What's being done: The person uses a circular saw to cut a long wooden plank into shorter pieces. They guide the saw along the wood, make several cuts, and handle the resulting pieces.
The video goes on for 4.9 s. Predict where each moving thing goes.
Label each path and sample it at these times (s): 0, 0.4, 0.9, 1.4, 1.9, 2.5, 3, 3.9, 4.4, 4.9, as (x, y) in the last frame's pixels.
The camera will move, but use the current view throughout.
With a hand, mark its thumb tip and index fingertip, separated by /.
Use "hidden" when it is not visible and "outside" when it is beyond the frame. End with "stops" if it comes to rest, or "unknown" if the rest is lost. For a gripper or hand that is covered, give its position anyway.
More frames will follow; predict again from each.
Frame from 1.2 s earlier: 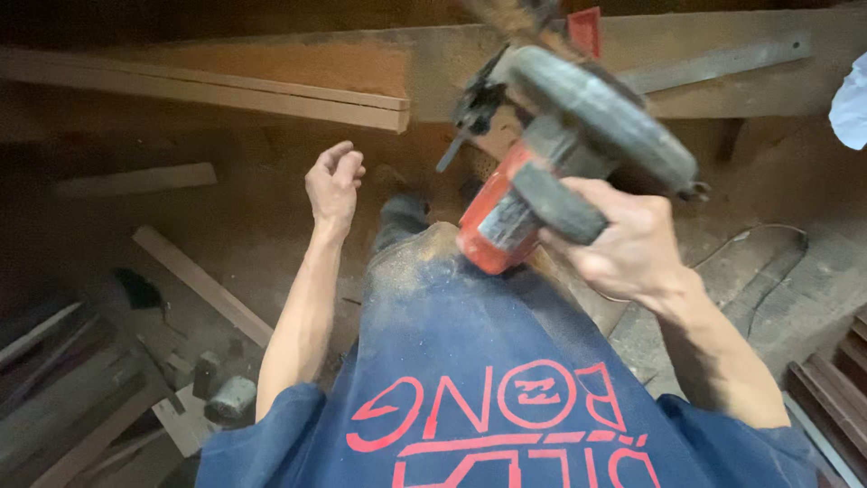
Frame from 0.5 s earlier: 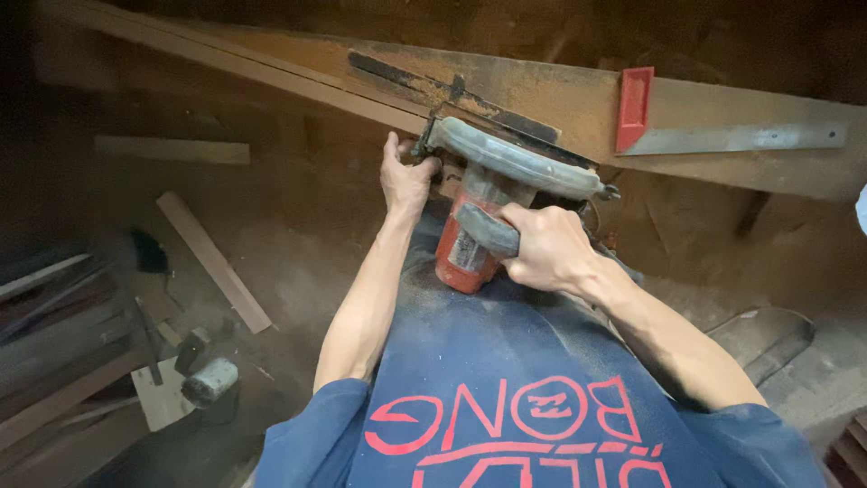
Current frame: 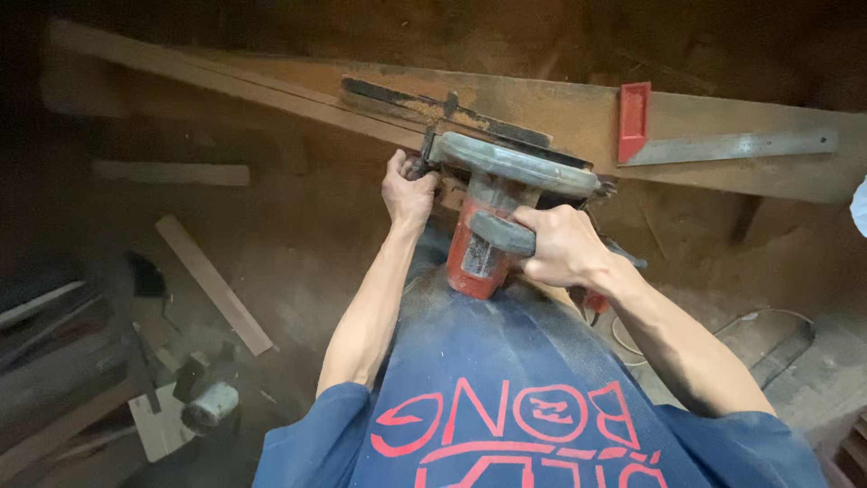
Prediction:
red and grey circular saw: (497, 194) (494, 195) (477, 188) (477, 193) (462, 201) (469, 189) (450, 201) (496, 197) (546, 251) (563, 308)
left hand: (442, 159)/(400, 131) (435, 161)/(393, 132) (425, 156)/(379, 123) (431, 163)/(424, 142) (427, 162)/(410, 129) (421, 148)/(388, 119) (416, 174)/(414, 156) (440, 159)/(411, 139) (484, 257)/(447, 243) (532, 358)/(494, 356)
right hand: (531, 256)/(515, 229) (525, 256)/(507, 233) (512, 252)/(490, 225) (512, 259)/(497, 236) (500, 263)/(486, 241) (486, 246)/(478, 217) (475, 258)/(463, 232) (552, 268)/(534, 226) (649, 346)/(614, 310) (649, 377)/(608, 364)

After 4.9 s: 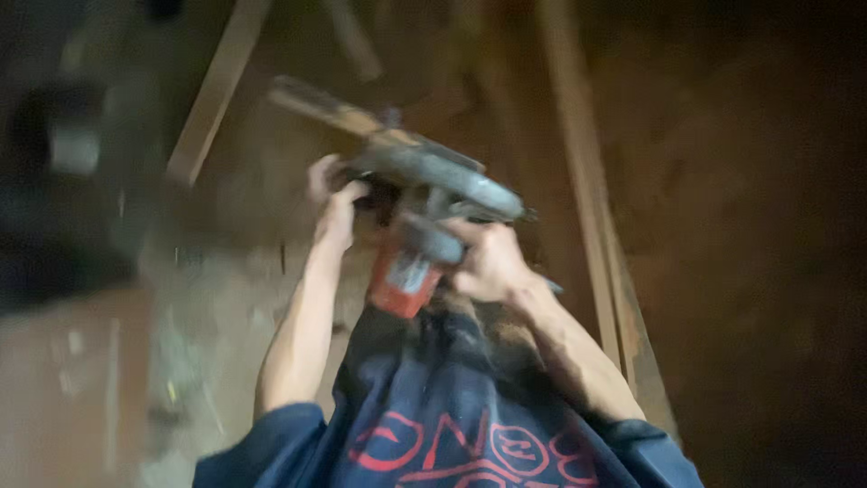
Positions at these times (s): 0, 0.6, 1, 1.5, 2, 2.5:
red and grey circular saw: (423, 206) (391, 231) (371, 175) (380, 210) (366, 225) (366, 225)
left hand: (364, 183)/(339, 147) (315, 344)/(300, 339) (337, 360)/(330, 357) (354, 341)/(347, 341) (346, 320)/(339, 318) (382, 308)/(379, 290)
right hand: (443, 267)/(432, 223) (351, 250)/(364, 223) (331, 223)/(334, 200) (346, 249)/(347, 232) (349, 278)/(350, 261) (562, 302)/(579, 290)

